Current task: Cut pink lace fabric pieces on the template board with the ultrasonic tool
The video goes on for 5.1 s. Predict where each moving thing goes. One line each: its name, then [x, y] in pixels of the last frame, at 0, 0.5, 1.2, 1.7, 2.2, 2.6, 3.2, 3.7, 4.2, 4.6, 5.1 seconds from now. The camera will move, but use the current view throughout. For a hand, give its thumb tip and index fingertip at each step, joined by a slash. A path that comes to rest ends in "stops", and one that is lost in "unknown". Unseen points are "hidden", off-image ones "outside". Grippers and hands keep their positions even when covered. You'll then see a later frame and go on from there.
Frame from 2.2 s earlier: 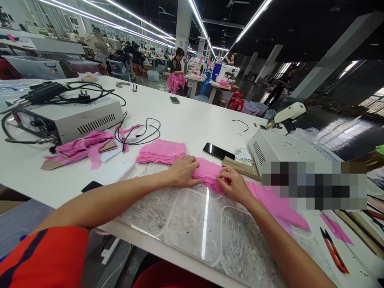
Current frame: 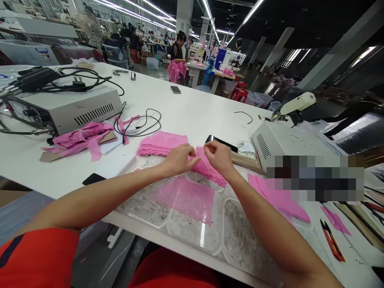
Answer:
sheer pink lace piece: [205, 163] [252, 166] [247, 220] stops
smooth pink fabric piece: [277, 197] [277, 197] [302, 199] [290, 195] [288, 194] [286, 194] [291, 192] [289, 191] [287, 190] [291, 192] [297, 197]
left hand: [199, 157]/[194, 158] [232, 171]/[229, 172] [261, 189]/[262, 190] [262, 183]/[263, 179] unknown
right hand: [204, 148]/[202, 149] [278, 170]/[278, 173] [289, 215]/[285, 213] [303, 207]/[294, 205] [308, 203]/[299, 197] [303, 201]/[303, 191] [279, 196]/[275, 194] [275, 196]/[270, 195] [276, 196]/[271, 194] [277, 194]/[272, 195] [283, 200]/[278, 194]

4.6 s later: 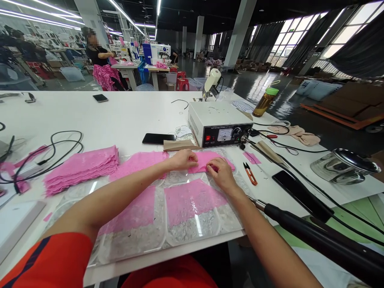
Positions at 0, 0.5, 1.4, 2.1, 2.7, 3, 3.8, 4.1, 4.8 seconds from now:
smooth pink fabric piece: [205, 161] [205, 162] [194, 198] [197, 198] [198, 196] [199, 196] [136, 210] [135, 210] [126, 213]
smooth pink fabric piece: hidden [205, 164] [197, 199] [198, 198] [200, 197] [200, 197] [191, 201] stops
left hand: [199, 166]/[196, 163] [198, 164]/[198, 168] [182, 216]/[181, 219] [185, 217]/[178, 221] [183, 216]/[178, 222] [184, 217]/[178, 221] [111, 207]/[114, 214] [118, 208]/[126, 202] [173, 147]/[171, 141]
right hand: [208, 165]/[205, 167] [212, 168]/[208, 165] [217, 204]/[210, 201] [220, 195]/[216, 192] [223, 186]/[218, 188] [224, 184]/[219, 186] [208, 190]/[207, 189] [221, 191]/[220, 191] [222, 189]/[220, 190]

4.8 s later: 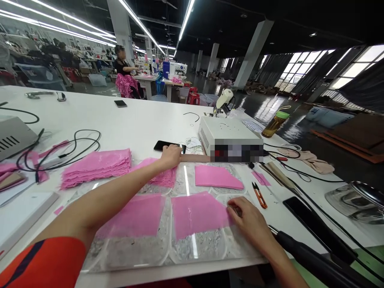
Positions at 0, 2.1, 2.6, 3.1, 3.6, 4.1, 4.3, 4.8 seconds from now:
brown cardboard strip: [193, 158] outside hidden hidden hidden hidden hidden hidden
left hand: [184, 157]/[183, 150] outside unknown

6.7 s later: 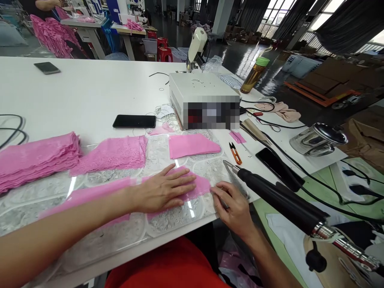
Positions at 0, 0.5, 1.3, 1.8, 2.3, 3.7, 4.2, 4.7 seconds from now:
black ultrasonic cutting tool: [281, 201] [281, 201] [287, 200] [304, 211] [300, 208] [208, 223] [192, 229] [192, 228]
left hand: [183, 203]/[197, 187] [189, 203]/[202, 191] [190, 204]/[202, 192] [190, 204]/[202, 193] [189, 205]/[202, 192] [138, 204]/[165, 203] [139, 201]/[165, 198] [140, 198]/[163, 195]
right hand: [217, 196]/[210, 189] [218, 194]/[211, 190] [264, 184]/[279, 170] [292, 203]/[280, 189] [282, 201]/[273, 188] [228, 206]/[222, 189] [210, 213]/[201, 194] [201, 213]/[191, 194]

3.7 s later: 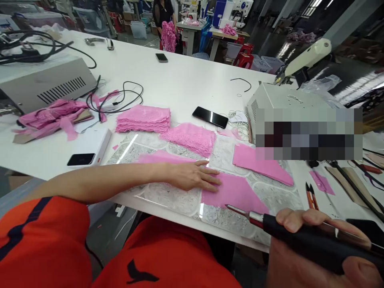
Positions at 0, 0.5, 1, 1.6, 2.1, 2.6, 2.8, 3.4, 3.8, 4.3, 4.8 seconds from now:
smooth pink fabric piece: [163, 162] [163, 162] [163, 162] [163, 162] [163, 162] [163, 162] [163, 162] [170, 171] stops
black ultrasonic cutting tool: [324, 250] [313, 242] [317, 244] [308, 235] [305, 234] [301, 232] [293, 229] [267, 216] [265, 205] [255, 195] [255, 201]
left hand: [197, 182]/[218, 195] [198, 179]/[219, 191] [198, 178]/[218, 187] [197, 180]/[217, 188] [196, 180]/[217, 189] [197, 179]/[217, 187] [191, 172]/[210, 175] [162, 182]/[179, 182] [160, 178]/[177, 176] [159, 173]/[173, 172] [161, 170]/[170, 169]
right hand: [341, 249]/[334, 227] [311, 240]/[303, 215] [300, 233]/[291, 208] [291, 229]/[283, 203] [283, 222]/[277, 200] [278, 221]/[272, 204] [275, 218]/[271, 204] [256, 209]/[253, 191] [243, 190]/[246, 176] [234, 180]/[240, 167] [232, 184]/[236, 170]

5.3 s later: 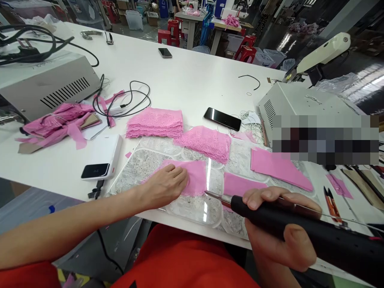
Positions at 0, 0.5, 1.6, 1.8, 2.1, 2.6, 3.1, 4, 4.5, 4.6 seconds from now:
black ultrasonic cutting tool: [309, 238] [312, 239] [319, 242] [320, 242] [322, 243] [318, 239] [311, 237] [313, 239] [311, 234] [309, 234]
left hand: [180, 180]/[183, 181] [186, 183]/[194, 182] [188, 193]/[202, 192] [186, 193]/[202, 193] [186, 192]/[202, 194] [184, 191]/[202, 196] [186, 192]/[203, 196] stops
right hand: [291, 223]/[289, 201] [296, 228]/[294, 204] [299, 234]/[296, 211] [298, 232]/[296, 210] [300, 233]/[298, 211] [298, 229]/[297, 207] [290, 225]/[289, 206] [292, 227]/[290, 206] [284, 222]/[283, 207] [283, 223]/[283, 210]

